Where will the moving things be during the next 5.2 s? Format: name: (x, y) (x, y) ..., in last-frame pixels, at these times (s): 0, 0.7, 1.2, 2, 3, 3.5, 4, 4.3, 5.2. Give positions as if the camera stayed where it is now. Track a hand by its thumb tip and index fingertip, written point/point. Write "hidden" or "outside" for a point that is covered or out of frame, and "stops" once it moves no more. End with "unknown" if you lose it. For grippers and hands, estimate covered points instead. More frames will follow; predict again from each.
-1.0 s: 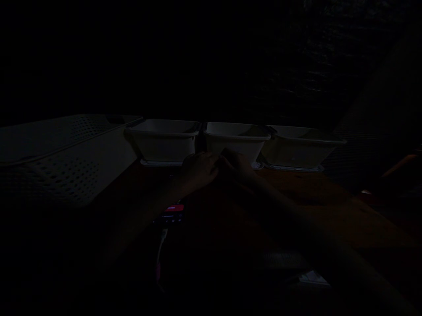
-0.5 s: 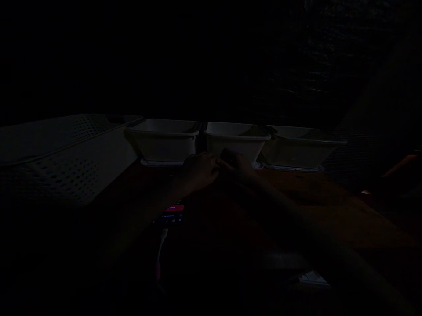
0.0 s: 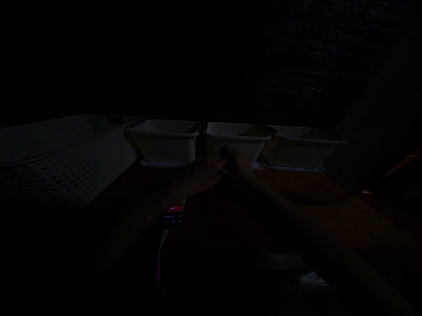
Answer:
left hand: (220, 174)/(228, 165) (218, 175)/(225, 171) (217, 174)/(223, 170) (218, 174)/(225, 171) (217, 177)/(222, 173) (218, 176)/(221, 172) (218, 176)/(222, 171) (217, 176)/(221, 171) (216, 160)/(219, 149)

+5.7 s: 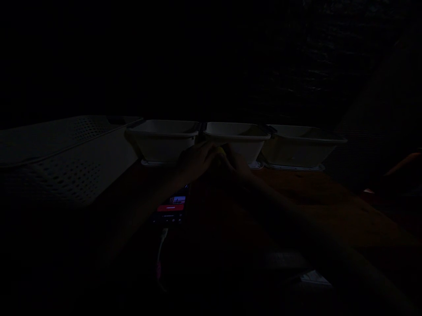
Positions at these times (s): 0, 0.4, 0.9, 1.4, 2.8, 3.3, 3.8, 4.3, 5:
small yellow cloth: (220, 154) (219, 158) (218, 162) (218, 164) (217, 165) (215, 165) (217, 168) (217, 165) (217, 156)
left hand: (218, 152)/(218, 149) (216, 155)/(221, 150) (216, 158)/(222, 154) (219, 156)/(220, 151) (219, 157)/(218, 152) (218, 161)/(220, 153) (219, 158)/(217, 152) (213, 156)/(215, 156) (210, 154)/(211, 151)
right hand: (220, 156)/(219, 149) (221, 155)/(218, 154) (221, 155)/(219, 164) (223, 152)/(220, 164) (221, 153)/(219, 158) (219, 154)/(217, 159) (222, 152)/(219, 157) (219, 156)/(216, 155) (223, 160)/(223, 150)

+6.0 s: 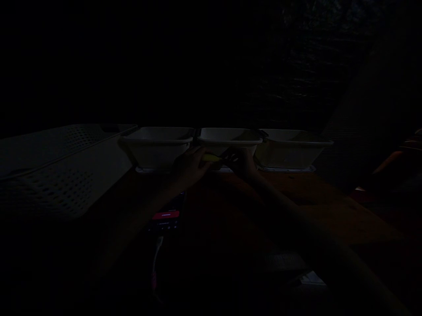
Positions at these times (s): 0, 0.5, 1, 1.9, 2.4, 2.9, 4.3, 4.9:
small yellow cloth: (211, 160) (213, 158) (215, 162) (213, 168) stops

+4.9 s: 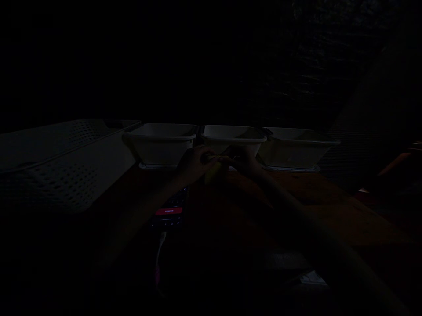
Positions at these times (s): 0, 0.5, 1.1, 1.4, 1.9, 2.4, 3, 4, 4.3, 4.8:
left hand: (218, 159)/(216, 156) (217, 158)/(217, 157) (216, 157)/(215, 154) (216, 161)/(216, 154) (212, 165)/(216, 157) (217, 165)/(214, 157) (209, 167)/(216, 158) (211, 169)/(216, 160) (216, 170)/(216, 156) (215, 172)/(217, 159)
right hand: (221, 160)/(224, 160) (220, 161)/(223, 160) (221, 162)/(221, 157) (221, 166)/(221, 159) (222, 167)/(225, 163) (221, 169)/(223, 164) (221, 169)/(222, 164) (220, 169)/(221, 165) (219, 172)/(219, 163) (220, 173)/(220, 166)

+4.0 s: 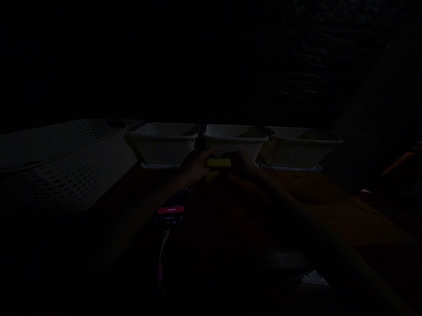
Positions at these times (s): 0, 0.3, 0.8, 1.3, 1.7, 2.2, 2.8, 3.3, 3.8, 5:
left hand: (213, 168)/(217, 160) (217, 169)/(218, 156) (217, 172)/(218, 159) (217, 173)/(217, 158) (215, 173)/(217, 162) (217, 177)/(216, 157) (216, 178)/(218, 160) (216, 179)/(217, 161) (215, 175)/(218, 159) (212, 175)/(220, 159)
right hand: (222, 168)/(222, 165) (221, 171)/(220, 162) (222, 172)/(221, 166) (222, 174)/(222, 167) (222, 174)/(222, 168) (221, 176)/(221, 169) (221, 177)/(222, 169) (221, 178)/(221, 169) (223, 173)/(219, 165) (226, 173)/(223, 166)

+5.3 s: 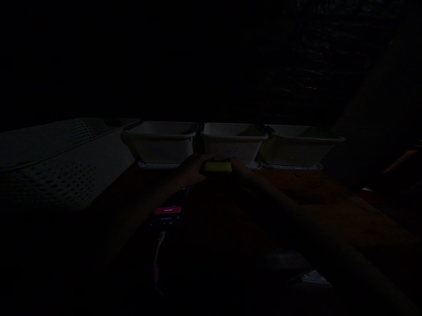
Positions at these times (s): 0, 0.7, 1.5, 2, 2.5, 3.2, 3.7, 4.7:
small yellow cloth: (218, 167) (220, 160) (211, 183) (210, 185) (212, 182) (209, 181) (211, 183) (212, 185)
left hand: (210, 176)/(219, 160) (222, 164)/(222, 147) (224, 175)/(221, 166) unknown
right hand: (225, 174)/(221, 166) (228, 168)/(227, 164) (217, 165)/(222, 167) (220, 154)/(224, 163) stops

